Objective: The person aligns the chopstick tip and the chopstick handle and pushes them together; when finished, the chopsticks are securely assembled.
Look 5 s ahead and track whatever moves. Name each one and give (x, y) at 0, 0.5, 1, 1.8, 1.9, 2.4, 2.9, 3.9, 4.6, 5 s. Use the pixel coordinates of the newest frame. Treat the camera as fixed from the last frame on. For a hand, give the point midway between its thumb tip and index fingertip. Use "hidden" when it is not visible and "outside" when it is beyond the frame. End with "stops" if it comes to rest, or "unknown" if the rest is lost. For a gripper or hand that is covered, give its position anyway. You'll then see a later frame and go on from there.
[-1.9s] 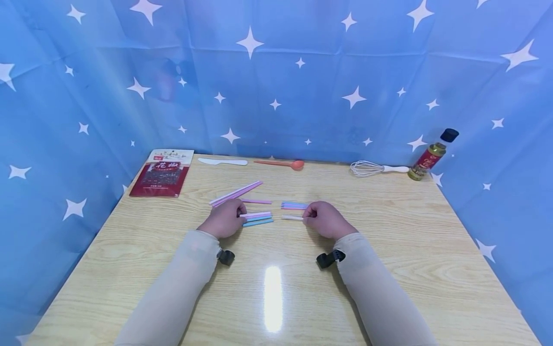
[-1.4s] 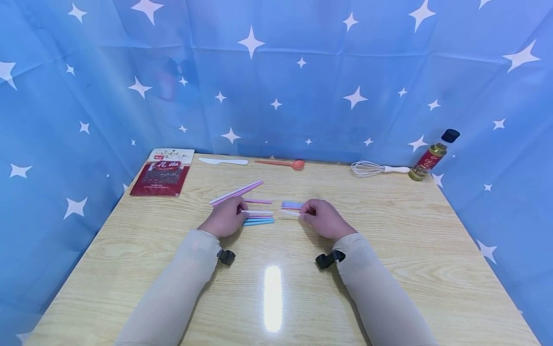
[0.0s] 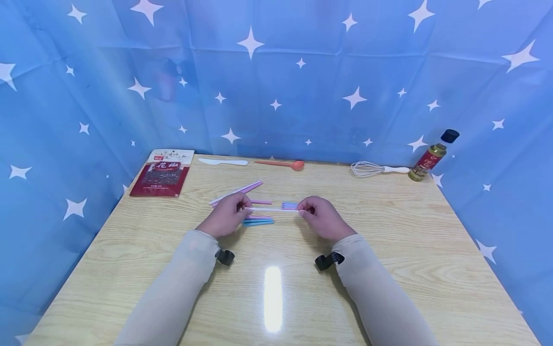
white chopstick handle: (259, 209) (259, 208) (258, 206) (222, 190) (222, 190) (224, 194) stops
white chopstick tip: (288, 210) (288, 211) (286, 209) (246, 184) stops
left hand: (258, 210) (257, 210) (256, 206) (217, 192) (216, 191) (225, 191) (254, 214) (253, 220) (257, 212) (256, 208)

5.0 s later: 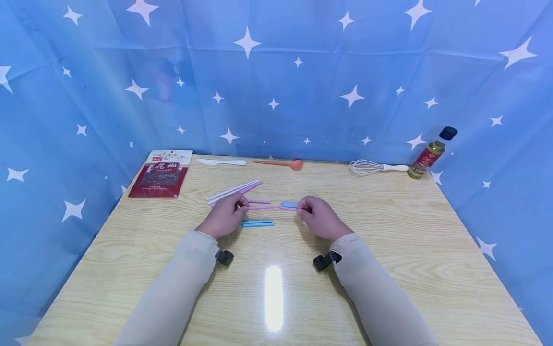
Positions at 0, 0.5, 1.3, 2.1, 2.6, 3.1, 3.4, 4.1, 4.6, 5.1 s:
pink chopstick handle: (261, 209) (262, 210) (262, 208) (225, 185) (220, 187) (220, 189) stops
pink chopstick tip: (288, 209) (287, 212) (286, 209) (248, 179) stops
pink chopstick handle: (257, 202) (257, 202) (257, 202) (257, 202) (257, 202) (257, 202) (257, 202) (257, 202) (259, 202) (254, 215)
left hand: (255, 208) (257, 209) (258, 208) (219, 187) (211, 188) (212, 189) (214, 190) (245, 198) (257, 208) (251, 211)

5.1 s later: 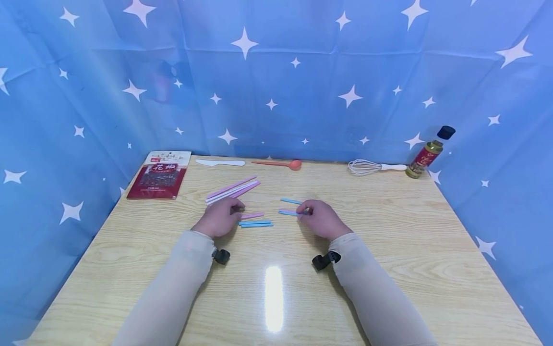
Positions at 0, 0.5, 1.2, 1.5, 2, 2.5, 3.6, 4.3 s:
pink chopstick handle: (252, 215) (251, 216) (257, 207) (259, 206) (260, 208) (260, 207) (224, 194) (222, 196)
pink chopstick tip: (289, 211) (291, 214) (285, 208) (284, 207) (285, 211) (285, 208) (248, 182) (247, 183)
left hand: (249, 211) (244, 217) (251, 210) (252, 209) (252, 206) (253, 206) (216, 191) (211, 193)

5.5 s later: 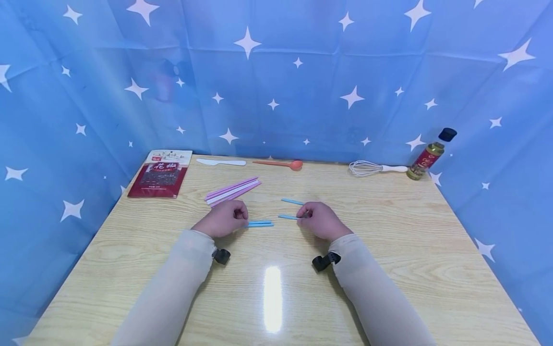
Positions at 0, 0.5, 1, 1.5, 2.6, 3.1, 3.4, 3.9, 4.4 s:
blue chopstick handle: (260, 225) (260, 224) (261, 218) (261, 212) (260, 214) (260, 212) (259, 212) (244, 202) (236, 200)
blue chopstick tip: (289, 217) (289, 219) (287, 215) (286, 213) (284, 215) (284, 213) (282, 212) (267, 196) (256, 190)
left hand: (253, 222) (254, 228) (253, 221) (254, 215) (255, 214) (254, 213) (255, 212) (236, 204) (227, 206)
right hand: (305, 220) (307, 223) (306, 220) (304, 217) (301, 216) (300, 214) (299, 214) (302, 211) (306, 208)

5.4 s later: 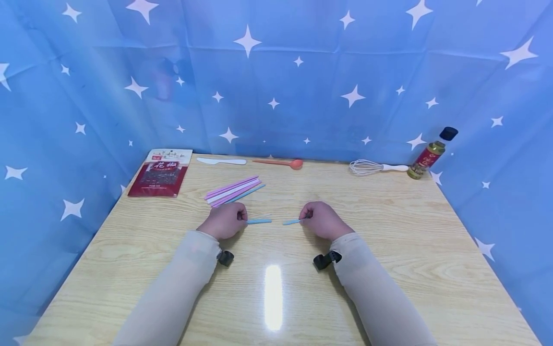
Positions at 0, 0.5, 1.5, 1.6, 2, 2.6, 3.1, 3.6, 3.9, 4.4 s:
blue chopstick handle: (258, 221) (262, 219) (261, 222) (262, 222) (262, 221) (260, 212) (261, 213) (262, 214) (254, 212) (239, 204)
blue chopstick tip: (293, 222) (288, 218) (285, 222) (285, 222) (285, 221) (283, 214) (284, 213) (283, 213) (279, 209) (259, 194)
left hand: (252, 223) (255, 220) (256, 221) (256, 222) (257, 221) (255, 212) (257, 212) (258, 215) (245, 213) (231, 213)
right hand: (308, 221) (305, 220) (302, 221) (302, 221) (303, 220) (299, 215) stops

